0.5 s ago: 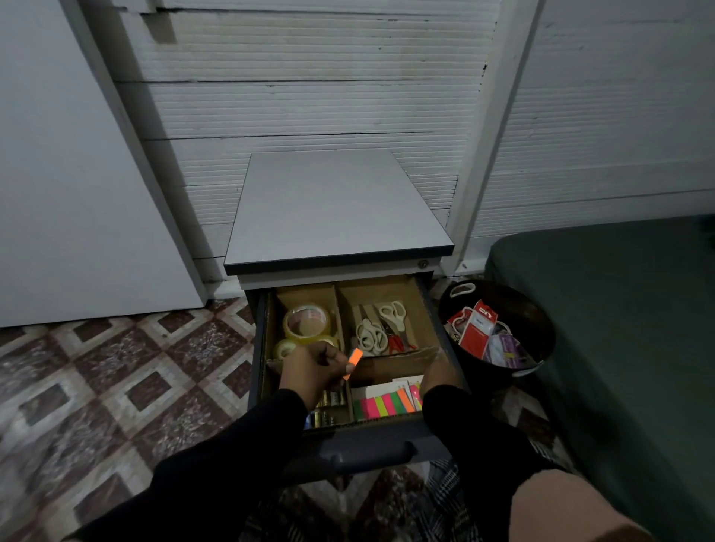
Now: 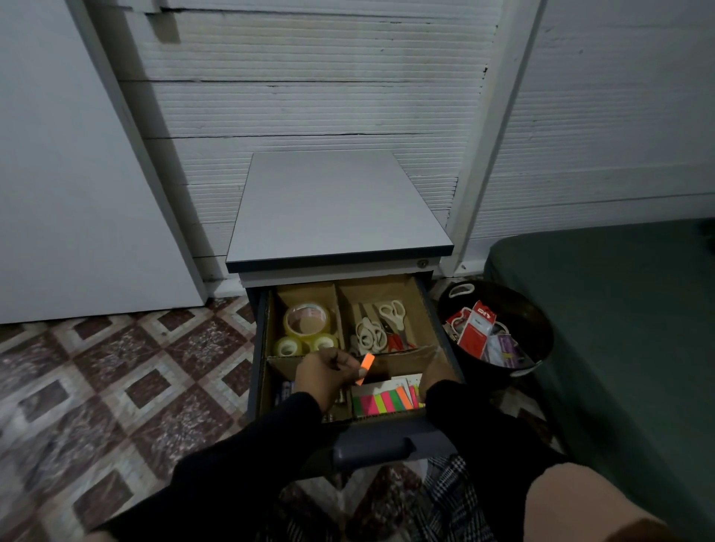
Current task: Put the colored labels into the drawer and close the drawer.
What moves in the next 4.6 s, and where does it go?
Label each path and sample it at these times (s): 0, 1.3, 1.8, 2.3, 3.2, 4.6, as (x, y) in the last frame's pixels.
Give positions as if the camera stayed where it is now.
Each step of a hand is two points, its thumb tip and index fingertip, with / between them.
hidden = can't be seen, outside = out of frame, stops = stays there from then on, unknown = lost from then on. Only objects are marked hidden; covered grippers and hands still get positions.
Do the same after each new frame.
orange sticky label strip: (365, 367) (425, 378) (415, 394) (415, 394) hidden hidden
gray drawer with cardboard dividers: (352, 369) (352, 369) (352, 369) (352, 369) (355, 375) (350, 332)
left hand: (363, 374)/(358, 370) (338, 359)/(333, 361) (324, 360)/(321, 363) (318, 370)/(315, 371) (305, 469)/(310, 422) (293, 357)/(298, 322)
right hand: (428, 363)/(430, 354) (428, 374)/(429, 374) (431, 361)/(431, 358) (427, 356)/(432, 349) (423, 438)/(424, 407) (415, 348)/(407, 312)

